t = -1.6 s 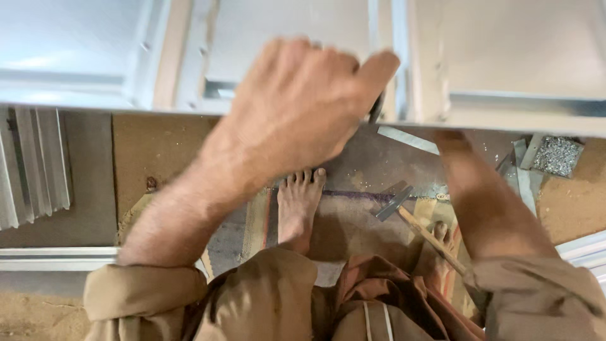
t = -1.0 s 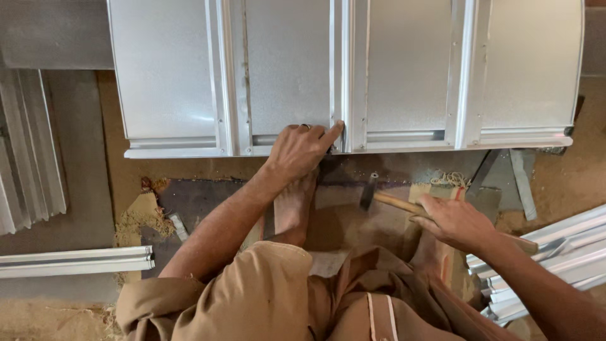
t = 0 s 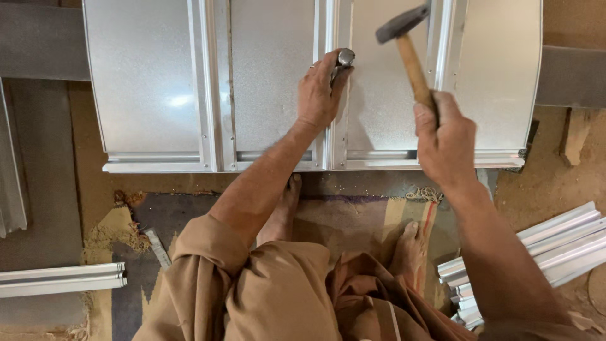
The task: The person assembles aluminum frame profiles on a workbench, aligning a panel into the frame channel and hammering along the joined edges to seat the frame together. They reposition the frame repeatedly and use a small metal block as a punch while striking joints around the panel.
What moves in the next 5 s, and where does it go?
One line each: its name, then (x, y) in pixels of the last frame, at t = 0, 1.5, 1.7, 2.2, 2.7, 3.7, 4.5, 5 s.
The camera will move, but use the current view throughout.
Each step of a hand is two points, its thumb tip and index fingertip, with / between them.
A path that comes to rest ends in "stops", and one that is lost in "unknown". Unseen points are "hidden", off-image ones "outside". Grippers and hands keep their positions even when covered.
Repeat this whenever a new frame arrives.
ribbed sheet-metal panel: (317, 66) (317, 66) (317, 66) (335, 79) (298, 119) (279, 115) (307, 107) (299, 87)
wooden-handled hammer: (415, 71) (578, 126) (380, 104) (381, 230) (379, 232) (379, 232) (370, 101) (373, 81)
small steel punch: (341, 64) (317, 38) (318, 38) (307, 153) (295, 162) (288, 178) (291, 175) (284, 58)
left hand: (348, 69)/(341, 53) (319, 40)/(321, 39) (319, 41)/(321, 40) (319, 172)/(300, 146) (276, 139)/(279, 142) (277, 163)/(280, 161) (283, 164)/(282, 163) (295, 59)/(292, 60)
right hand: (420, 104)/(420, 101) (582, 115)/(546, 105) (380, 119)/(393, 123) (408, 222)/(397, 214) (335, 203)/(334, 203) (371, 204)/(383, 197) (382, 124)/(389, 112) (387, 109)/(395, 100)

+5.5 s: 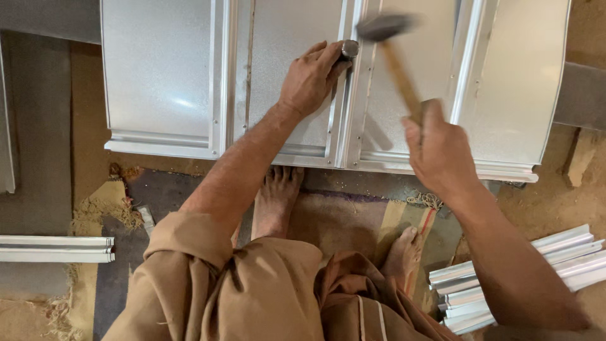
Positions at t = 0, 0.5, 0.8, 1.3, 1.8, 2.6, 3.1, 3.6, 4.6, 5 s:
ribbed sheet-metal panel: (333, 71) (333, 71) (333, 71) (333, 71) (333, 71) (464, 62) (407, 76) (381, 65) (426, 68) (426, 68)
wooden-handled hammer: (402, 81) (396, 87) (588, 40) (419, 181) (372, 221) (382, 236) (382, 236) (382, 236) (374, 89) (392, 77)
small steel punch: (347, 53) (346, 57) (344, 43) (345, 44) (309, 38) (300, 140) (349, 98) (338, 126) (284, 47) (321, 48)
left hand: (346, 62)/(342, 47) (348, 63)/(346, 46) (345, 53)/(341, 44) (348, 55)/(344, 43) (318, 45)/(318, 43) (283, 135)/(301, 119) (314, 87)/(326, 71) (305, 107)/(316, 94) (297, 44)/(300, 41) (330, 55)/(325, 41)
right hand: (410, 114)/(425, 113) (404, 115)/(420, 120) (513, 103)/(494, 112) outside (387, 242)/(395, 245) (424, 192)/(419, 185) (343, 103)/(346, 103) (366, 84)/(383, 68) (382, 116)/(393, 116) (402, 108)/(411, 111)

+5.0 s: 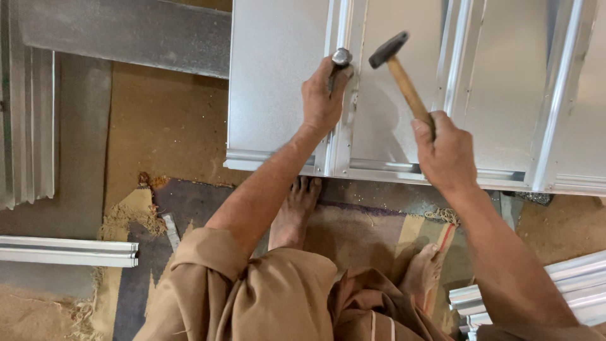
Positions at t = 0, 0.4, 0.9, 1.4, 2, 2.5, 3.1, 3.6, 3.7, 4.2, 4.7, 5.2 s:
ribbed sheet-metal panel: (436, 76) (436, 76) (436, 76) (451, 85) (394, 74) (416, 49) (386, 108) (387, 110) (402, 88) stops
wooden-handled hammer: (407, 90) (406, 95) (397, 118) (402, 254) (402, 254) (402, 254) (398, 248) (379, 144) (372, 114) (380, 78) (380, 83) (375, 174)
small steel punch: (338, 64) (353, 76) (322, 51) (320, 167) (390, 129) (407, 115) (318, 184) (316, 180) (309, 157) (313, 52) (308, 51) (290, 43)
left hand: (347, 72)/(342, 58) (360, 77)/(355, 61) (325, 55)/(327, 54) (322, 178)/(313, 158) (347, 110)/(360, 93) (349, 70)/(355, 77) (306, 176)/(306, 174) (322, 191)/(310, 175) (325, 161)/(308, 163) (322, 58)/(321, 52) (316, 57)/(312, 55) (294, 41)/(294, 36)
right hand: (418, 120)/(427, 123) (415, 125)/(429, 129) (401, 147)/(413, 155) (413, 235)/(412, 245) (360, 145)/(358, 149) (329, 82)/(332, 79) (417, 263)/(423, 253) (401, 162)/(408, 158) (390, 136)/(400, 132) (399, 111)/(409, 114) (399, 123)/(409, 133) (393, 201)/(411, 203)

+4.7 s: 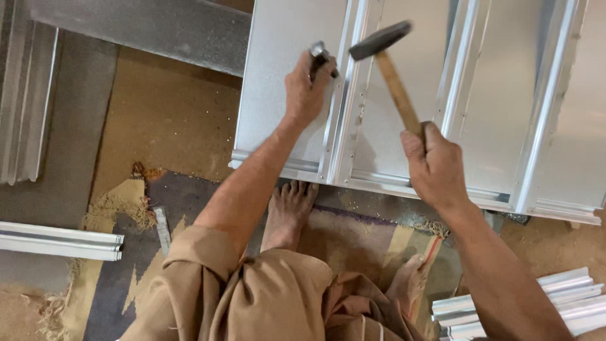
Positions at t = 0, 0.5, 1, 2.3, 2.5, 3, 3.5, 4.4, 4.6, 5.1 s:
ribbed sheet-metal panel: (440, 90) (440, 90) (515, 115) (481, 127) (447, 123) outside (455, 149) (382, 110) stops
wooden-handled hammer: (398, 93) (377, 183) (376, 277) (376, 277) (376, 277) (376, 277) (376, 277) (539, 162) (536, 149) outside
small steel punch: (321, 59) (305, 48) (298, 176) (376, 201) (406, 194) (568, 151) (493, 123) (428, 100) (445, 82) (458, 109)
left hand: (329, 65)/(325, 63) (309, 47)/(309, 43) (300, 188)/(293, 174) (372, 229)/(386, 188) (377, 203)/(404, 198) (514, 174)/(535, 145) (401, 223)/(431, 222) (440, 96)/(436, 96) (454, 83)/(452, 67) (462, 116)/(460, 104)
right hand: (408, 133)/(416, 144) (393, 209)/(408, 213) (441, 253)/(442, 259) (510, 244)/(507, 244) (467, 243)/(465, 240) (477, 127)/(474, 123) (417, 224)/(419, 225) (502, 180)/(502, 187) (498, 168)/(497, 176) (578, 191)/(561, 193)

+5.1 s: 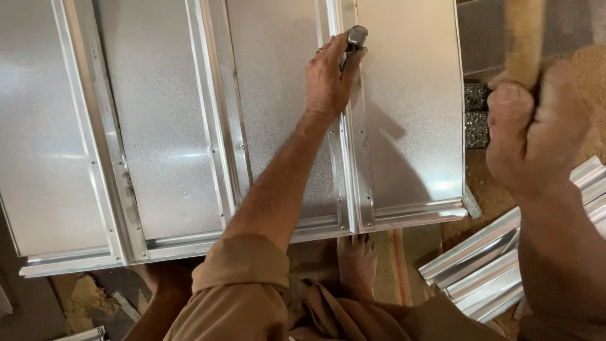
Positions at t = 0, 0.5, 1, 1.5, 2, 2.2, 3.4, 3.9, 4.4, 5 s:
ribbed sheet-metal panel: (227, 114) (227, 114) (227, 114) (225, 121) (374, 75) (367, 72) (223, 132) (216, 127) stops
wooden-handled hammer: (524, 38) (572, 100) (361, 292) outside outside outside (367, 154) (370, 101) (362, 105) (373, 147)
small steel punch: (353, 43) (312, 20) (331, 130) (302, 135) (194, 155) (177, 151) (287, 233) (294, 57) (333, 55) (312, 33)
left hand: (360, 50)/(354, 36) (317, 20)/(316, 11) (351, 139)/(335, 129) (275, 222)/(299, 208) (192, 237)/(257, 144) (198, 241)/(251, 148) (281, 240)/(301, 222) (304, 63)/(303, 52) (337, 64)/(332, 48) (320, 43)/(316, 37)
right hand: (502, 90)/(492, 96) (586, 84)/(536, 78) (388, 277)/(397, 270) (381, 212)/(377, 207) (330, 48)/(332, 44) (326, 40)/(331, 36) (391, 128)/(402, 130) (402, 96)/(410, 111) (420, 121)/(425, 130) (406, 175)/(417, 184)

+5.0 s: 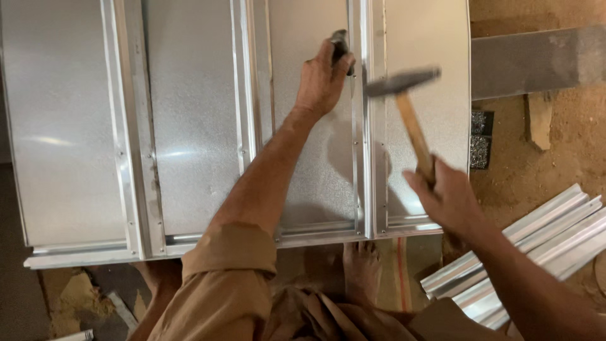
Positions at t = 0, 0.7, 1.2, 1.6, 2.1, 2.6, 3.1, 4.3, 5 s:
ribbed sheet-metal panel: (241, 114) (302, 102) (308, 130) (441, 47) (443, 28) (311, 119) (302, 119) (293, 121) (293, 121)
wooden-handled hammer: (415, 133) (364, 290) (364, 290) (364, 290) (364, 290) (362, 254) (372, 251) (346, 95) (379, 184)
small steel punch: (341, 50) (313, 202) (324, 248) (386, 65) (393, 17) hidden hidden (324, 76) (326, 147)
left hand: (348, 58)/(343, 53) (329, 217)/(311, 166) (291, 245)/(312, 229) (169, 204)/(177, 210) (110, 224)/(127, 213) (300, 239)/(307, 234) (306, 243)/(301, 232) (327, 75)/(325, 65) (359, 148)/(347, 148)
right hand: (414, 177)/(421, 186) (374, 229)/(368, 228) (375, 197)/(369, 195) (346, 57)/(342, 58) (323, 58)/(322, 63) (372, 264)/(387, 258) (393, 263)/(394, 255) (399, 119)/(402, 134) (397, 207)/(408, 215)

